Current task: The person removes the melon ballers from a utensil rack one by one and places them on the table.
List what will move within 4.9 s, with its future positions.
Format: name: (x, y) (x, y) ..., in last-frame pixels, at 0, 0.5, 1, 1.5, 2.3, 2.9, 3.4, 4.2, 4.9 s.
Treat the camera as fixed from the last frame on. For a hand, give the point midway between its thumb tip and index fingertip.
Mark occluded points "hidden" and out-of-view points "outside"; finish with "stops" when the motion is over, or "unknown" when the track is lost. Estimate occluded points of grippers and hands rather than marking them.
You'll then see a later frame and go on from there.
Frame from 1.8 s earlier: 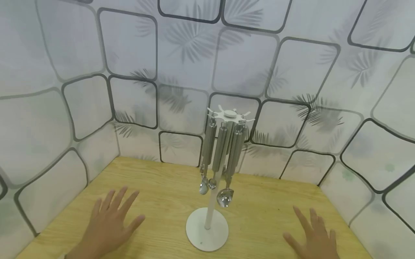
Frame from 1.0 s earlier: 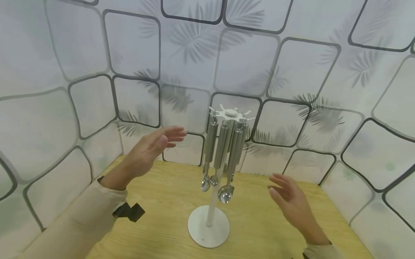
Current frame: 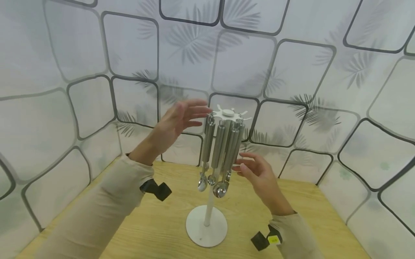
small steel melon baller: (237, 150) (237, 150) (238, 151) (244, 151) (260, 163) (272, 182) (274, 200) (268, 220) (264, 227)
right hand: (239, 160) (233, 160) (234, 158) (241, 160) (256, 171) (268, 188) (271, 205) (266, 224) (264, 232)

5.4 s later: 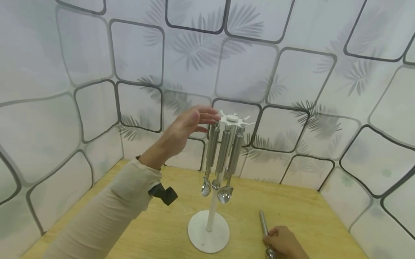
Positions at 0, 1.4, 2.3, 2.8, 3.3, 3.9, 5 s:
large steel melon baller: (232, 165) (232, 165) (234, 166) (237, 166) (242, 168) (257, 182) (278, 212)
right hand: (265, 237) (238, 176) (231, 172) (234, 171) (238, 175) (254, 187) (275, 210)

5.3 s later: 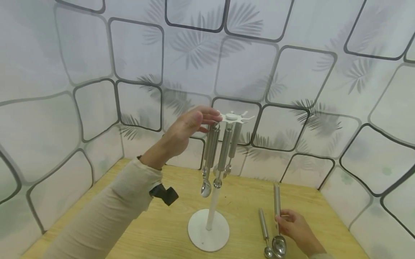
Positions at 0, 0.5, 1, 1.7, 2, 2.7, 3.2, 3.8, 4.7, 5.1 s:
large steel melon baller: (278, 218) (277, 226) (275, 230) stops
slim steel melon baller: (233, 148) (233, 148) (233, 148) (233, 148) (233, 148) (233, 148) (233, 148) (233, 148) (241, 147) (244, 146)
right hand: (276, 216) (276, 223) (274, 229) (274, 230) (276, 229) (270, 191) (250, 171) (234, 154) (237, 151) (241, 150)

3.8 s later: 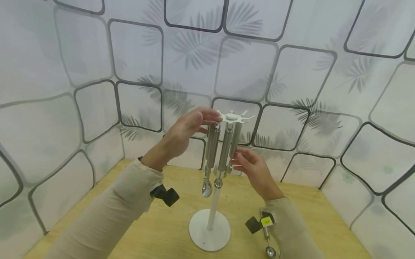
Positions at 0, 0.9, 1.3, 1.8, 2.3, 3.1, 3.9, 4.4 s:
slim steel melon baller: (233, 147) (240, 146) (244, 146) (258, 147) (275, 171) (289, 211) (290, 231) (288, 231)
right hand: (234, 153) (238, 151) (241, 149) (253, 154) (272, 176) (288, 213) (290, 234) (288, 235)

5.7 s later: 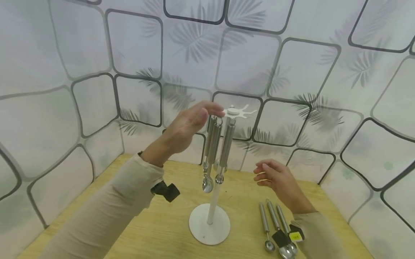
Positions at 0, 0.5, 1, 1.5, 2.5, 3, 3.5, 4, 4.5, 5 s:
small steel melon baller: (224, 153) (224, 153) (226, 153) (228, 153) (265, 168) (282, 180) (290, 192) (295, 207) (297, 222) (295, 227)
left hand: (215, 111) (218, 112) (214, 111) (215, 113) (214, 112) (214, 115) (211, 107) (210, 101) (211, 106) (214, 105)
right hand: (259, 165) (240, 155) (224, 154) (223, 155) (260, 168) (279, 179) (286, 191) (293, 201) (295, 216) (294, 222)

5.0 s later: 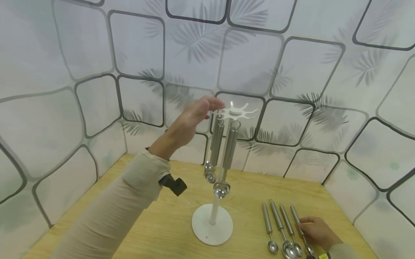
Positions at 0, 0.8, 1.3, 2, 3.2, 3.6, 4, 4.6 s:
medium steel melon baller: (228, 159) (228, 159) (228, 159) (228, 159) (229, 161) (228, 168) (240, 180) (273, 195)
right hand: (298, 223) (296, 226) (292, 204) (261, 176) (223, 167) (222, 174) (235, 183) (269, 193)

